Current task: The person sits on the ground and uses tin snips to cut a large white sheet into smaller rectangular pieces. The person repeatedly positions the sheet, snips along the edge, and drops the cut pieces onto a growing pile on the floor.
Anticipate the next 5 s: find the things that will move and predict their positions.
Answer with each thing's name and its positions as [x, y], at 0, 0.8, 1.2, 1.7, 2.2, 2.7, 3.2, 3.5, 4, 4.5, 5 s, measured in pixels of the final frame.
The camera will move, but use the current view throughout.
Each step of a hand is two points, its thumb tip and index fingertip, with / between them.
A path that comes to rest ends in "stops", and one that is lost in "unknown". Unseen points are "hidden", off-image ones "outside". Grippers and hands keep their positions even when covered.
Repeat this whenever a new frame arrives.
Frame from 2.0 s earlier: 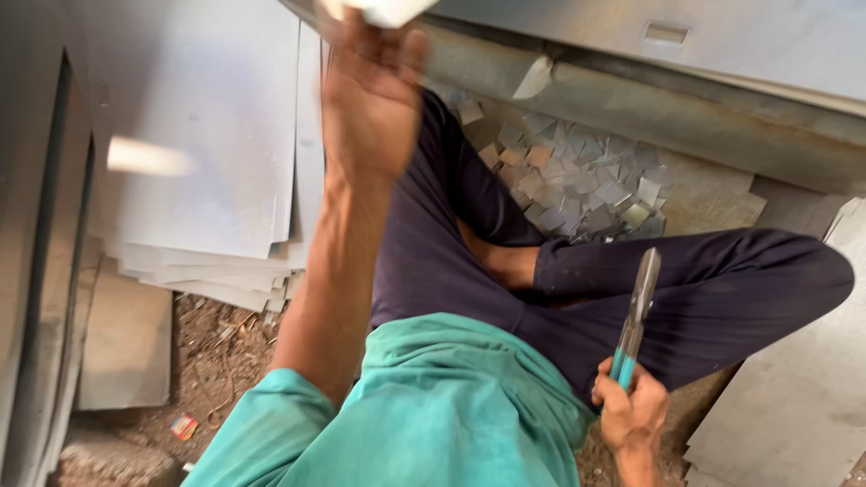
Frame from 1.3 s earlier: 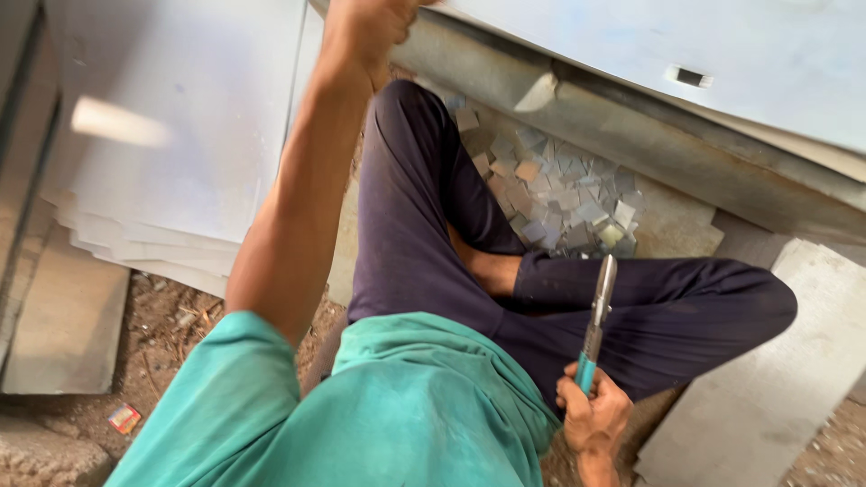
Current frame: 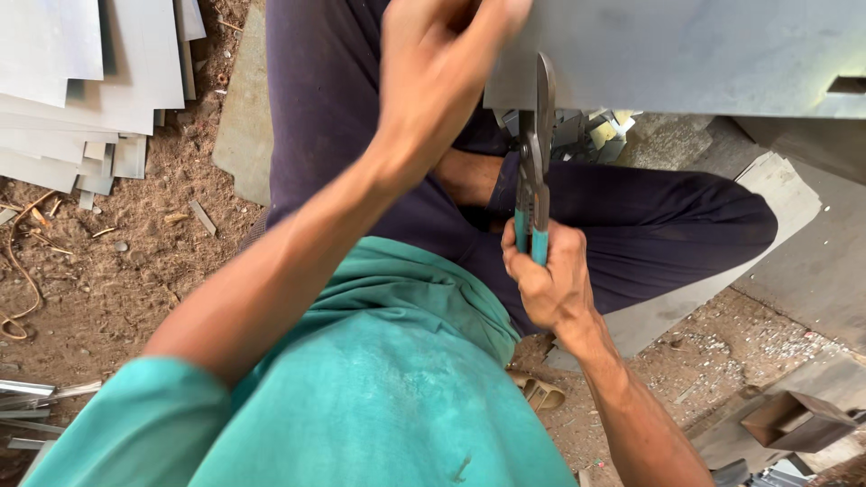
tin snips with teal handles: [536, 169] [604, 234] [597, 226] [621, 268] [549, 228] [538, 177] [538, 186] [596, 238] [611, 211] [603, 236] [581, 239]
large bluish-white metal sheet with hole and slot: [683, 54] [442, 52] [439, 57] [448, 39] [671, 93] [675, 90] [670, 95] [437, 7] outside outside [534, 21]
left hand: [518, 7]/[500, 39] [644, 175]/[642, 155] [645, 182]/[644, 167] [663, 188]/[646, 156] [489, 95]/[491, 81] [515, 106]/[519, 94] [555, 9]/[531, 24] [627, 130]/[615, 133] [665, 154]/[658, 139] [693, 139]/[664, 133] outside
right hand: [517, 252]/[507, 249] [545, 304]/[543, 249] [545, 288]/[533, 277] [576, 304]/[570, 294] [524, 302]/[510, 285] [508, 273]/[495, 224] [518, 269]/[510, 259] [541, 307]/[536, 261] [555, 291]/[553, 247] [581, 303]/[586, 293] [560, 299]/[556, 293]

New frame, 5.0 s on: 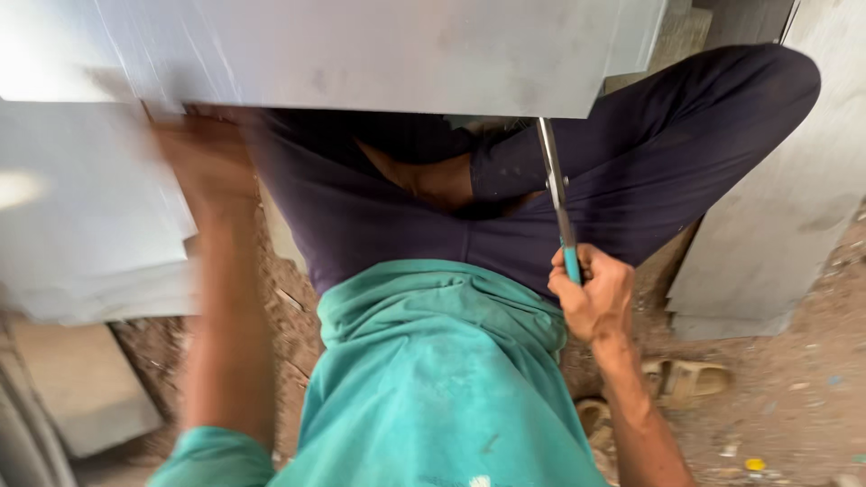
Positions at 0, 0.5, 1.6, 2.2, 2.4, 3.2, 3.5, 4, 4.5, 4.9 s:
tin snips with teal handles: [558, 196] [454, 189] [469, 203] [517, 169] [519, 170] [515, 198] [463, 196] [419, 154] [437, 150] [514, 178]
large bluish-white metal sheet with hole and slot: [352, 51] [447, 6] hidden [301, 95] [299, 102] [311, 98] [473, 15] [410, 10] [467, 12] [287, 50]
left hand: [235, 96]/[238, 87] [314, 123]/[335, 119] unknown
right hand: [561, 263]/[558, 259] [468, 283]/[449, 253] [490, 271]/[474, 248] [495, 263]/[483, 222] [494, 259]/[485, 240] [530, 272]/[526, 270] [477, 281]/[463, 266] [429, 243]/[415, 208] [456, 237]/[450, 231] [483, 270]/[475, 225]

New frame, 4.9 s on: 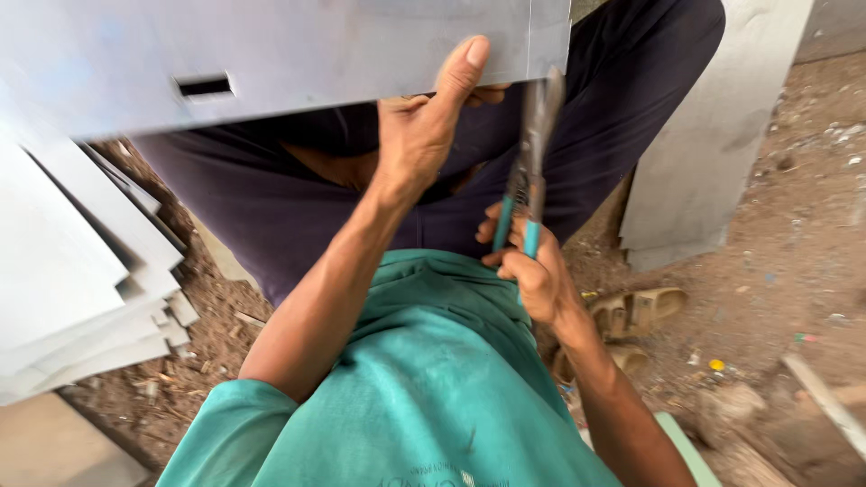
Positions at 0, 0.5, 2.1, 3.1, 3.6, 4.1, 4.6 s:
tin snips with teal handles: [530, 169] [512, 137] [502, 171] [430, 142] [449, 144] [397, 103] [369, 80]
large bluish-white metal sheet with hole and slot: [284, 57] [261, 69] hidden hidden hidden hidden hidden
left hand: [471, 72]/[478, 68] [487, 71]/[490, 57] outside [401, 75]/[446, 100] outside [210, 100]/[202, 73] [200, 95]/[180, 108]
right hand: [507, 267]/[492, 221] [493, 233]/[479, 206] [507, 242]/[504, 229] [461, 227]/[474, 214] [465, 241]/[460, 225] [449, 181]/[419, 151] [426, 129]/[411, 107]

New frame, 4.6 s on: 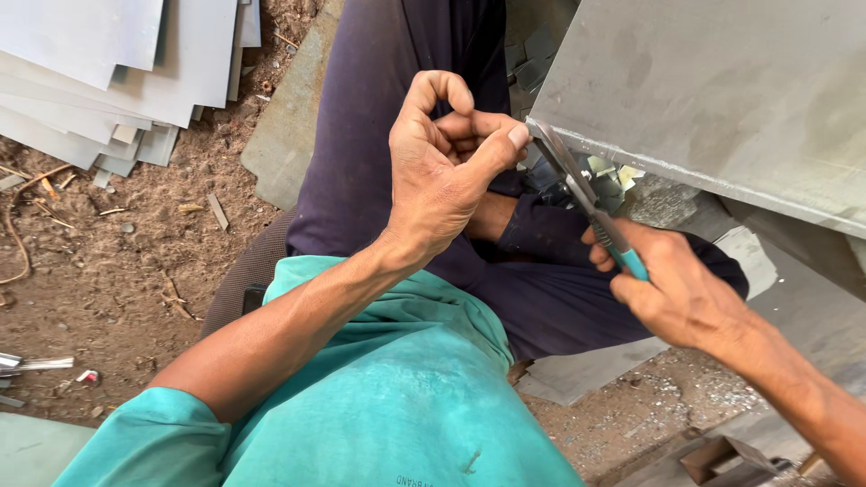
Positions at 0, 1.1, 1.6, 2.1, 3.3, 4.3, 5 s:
tin snips with teal handles: [586, 200] [595, 292] [598, 261] [586, 294] [575, 318] [581, 241] [602, 286]
plain dull gray metal sheet: [717, 92] [779, 277] [750, 265] [751, 276] [693, 230] [710, 201] [721, 168]
left hand: [517, 130]/[470, 107] [639, 207]/[634, 203] [620, 205]/[604, 217] [653, 167]/[635, 178] [621, 169]/[615, 159] [591, 183]/[580, 167] [698, 254]/[678, 245]
right hand: [620, 283]/[595, 241] [576, 359]/[558, 325] [591, 329]/[580, 307] [584, 352]/[572, 335] [553, 381]/[536, 345] [567, 320]/[562, 310] [542, 330]/[550, 281]

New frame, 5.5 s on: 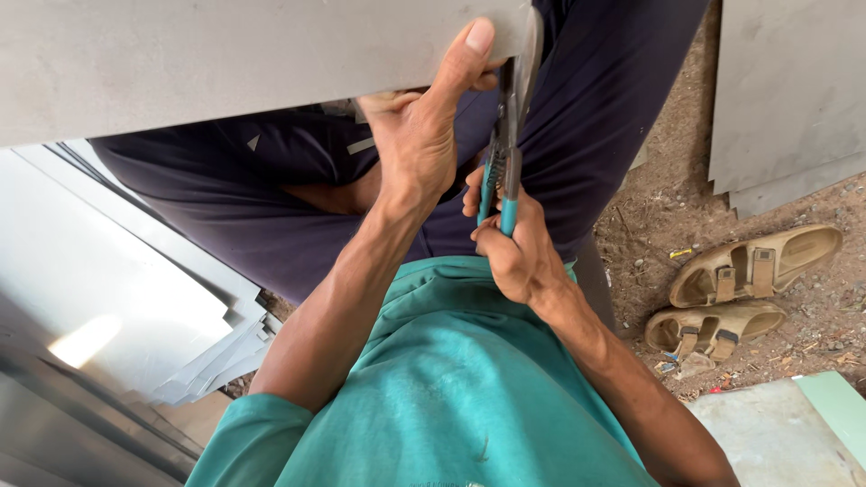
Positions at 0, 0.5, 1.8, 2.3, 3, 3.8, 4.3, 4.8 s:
tin snips with teal handles: [509, 129] [520, 154] [561, 187] [429, 149] [450, 151] [479, 132] [467, 111] [520, 130]
plain dull gray metal sheet: [250, 57] [252, 45] outside outside outside [307, 112] [323, 87] [296, 71]
left hand: [475, 52]/[476, 53] [442, 42]/[430, 55] [285, 59]/[319, 38] [299, 104]/[307, 92] [284, 28]/[306, 27] [385, 76]/[409, 55] [345, 52]/[355, 66] [339, 88]/[339, 56]
right hand: [491, 234]/[473, 188] [557, 222]/[558, 212] [542, 252]/[529, 251] [458, 249]/[434, 218] [472, 221]/[475, 216] [475, 236]/[456, 190] [501, 180]/[508, 175] [514, 220]/[503, 215]

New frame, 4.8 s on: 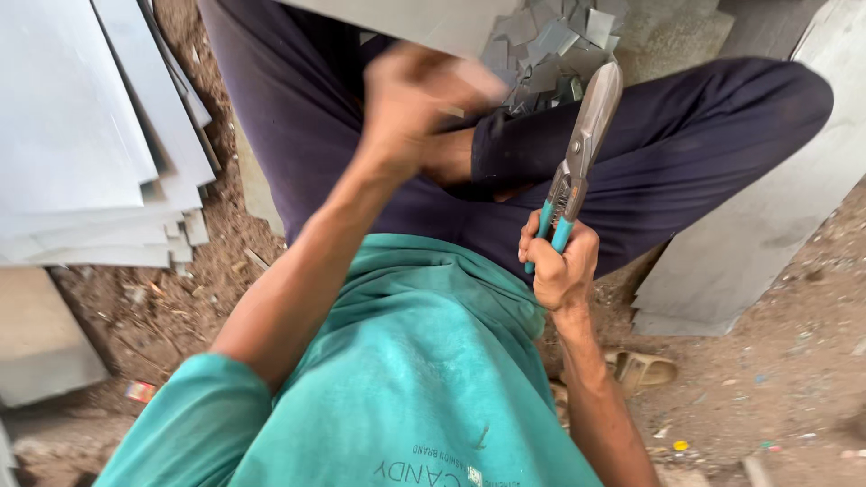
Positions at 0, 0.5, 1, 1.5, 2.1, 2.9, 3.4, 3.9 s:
tin snips with teal handles: [575, 165] [558, 147] [569, 150] [488, 182] [463, 88] [550, 178] [503, 167] [475, 117]
plain dull gray metal sheet: [413, 19] [432, 49] [436, 57] [411, 23] outside outside outside outside
left hand: [455, 54]/[460, 26] [580, 63]/[589, 66] [583, 68]/[597, 73] [336, 19]/[335, 31] [345, 69]/[305, 1] [391, 39]/[391, 31] unknown
right hand: [538, 242]/[527, 235] [504, 230]/[495, 208] [512, 226]/[501, 211] [506, 256]/[486, 218] [506, 164]/[500, 150] [551, 256]/[538, 235] [508, 240]/[496, 228] [484, 214]/[473, 191]

